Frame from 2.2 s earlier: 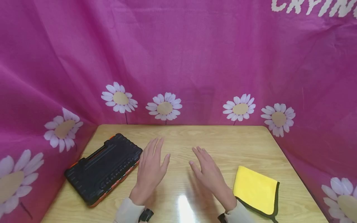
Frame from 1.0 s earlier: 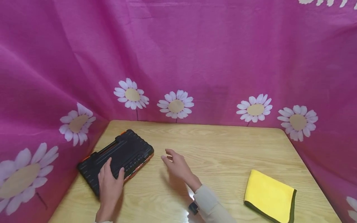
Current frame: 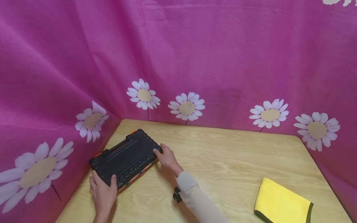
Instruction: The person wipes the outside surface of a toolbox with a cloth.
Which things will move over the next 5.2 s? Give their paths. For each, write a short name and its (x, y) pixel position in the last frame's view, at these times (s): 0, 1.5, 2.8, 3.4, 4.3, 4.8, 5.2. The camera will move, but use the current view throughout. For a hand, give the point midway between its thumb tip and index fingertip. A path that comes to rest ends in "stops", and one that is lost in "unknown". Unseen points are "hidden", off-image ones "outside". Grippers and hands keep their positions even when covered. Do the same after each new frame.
black and orange toolbox: (126, 160) (127, 160) (146, 153) (160, 154) (178, 159) (187, 162) (196, 168)
left hand: (109, 171) (106, 172) (122, 160) (134, 158) (153, 159) (160, 162) (169, 165)
right hand: (161, 144) (158, 145) (179, 146) (193, 151) (211, 160) (221, 166) (230, 172)

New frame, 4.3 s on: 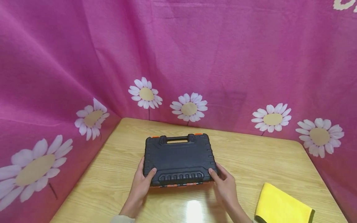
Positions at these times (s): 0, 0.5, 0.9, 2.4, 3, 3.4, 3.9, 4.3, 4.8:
black and orange toolbox: (180, 160) (189, 164) (197, 170) (205, 179) stops
left hand: (153, 159) (161, 163) (169, 166) (177, 173) (176, 164) (175, 163) unknown
right hand: (213, 162) (222, 169) (231, 175) (238, 188) (237, 188) (246, 190) (253, 200) (255, 203) unknown

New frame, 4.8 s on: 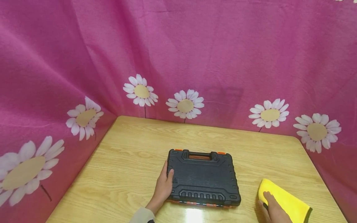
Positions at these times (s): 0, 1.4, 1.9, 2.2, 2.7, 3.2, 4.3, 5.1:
yellow cloth with dark trim: hidden (238, 174) (234, 166) (231, 163) (223, 160) (203, 156) (184, 161) (193, 162)

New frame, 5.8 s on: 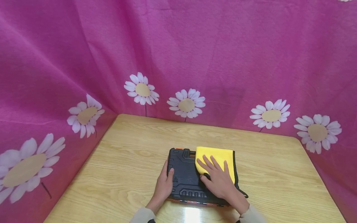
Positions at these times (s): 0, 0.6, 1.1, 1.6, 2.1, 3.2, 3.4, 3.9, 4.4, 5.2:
yellow cloth with dark trim: (216, 164) (229, 168) (219, 169) (201, 167) (188, 165) (182, 172) (183, 173) (184, 173) (189, 174) (205, 177)
right hand: (200, 165) (212, 167) (204, 166) (187, 164) (175, 163) (170, 170) (169, 171) (170, 172) (174, 176) (188, 180)

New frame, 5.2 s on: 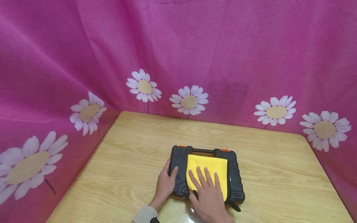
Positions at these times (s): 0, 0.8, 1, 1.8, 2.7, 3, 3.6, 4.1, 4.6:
yellow cloth with dark trim: (208, 175) (233, 179) (237, 180) (237, 176) (226, 155) (214, 147) (192, 141) (185, 141) (182, 141)
right hand: (191, 178) (214, 179) (219, 180) (225, 179) (222, 149) (210, 143) (189, 139) (178, 144) (172, 147)

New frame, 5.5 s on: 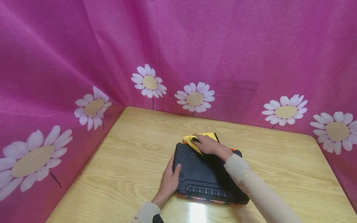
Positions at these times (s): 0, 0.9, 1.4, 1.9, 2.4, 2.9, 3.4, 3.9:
yellow cloth with dark trim: (200, 141) (211, 142) (215, 143) (222, 145) (229, 147) (235, 149) (241, 153) (243, 155)
right hand: (192, 137) (204, 139) (211, 138) (220, 140) (228, 139) (233, 140) (240, 144) (244, 151)

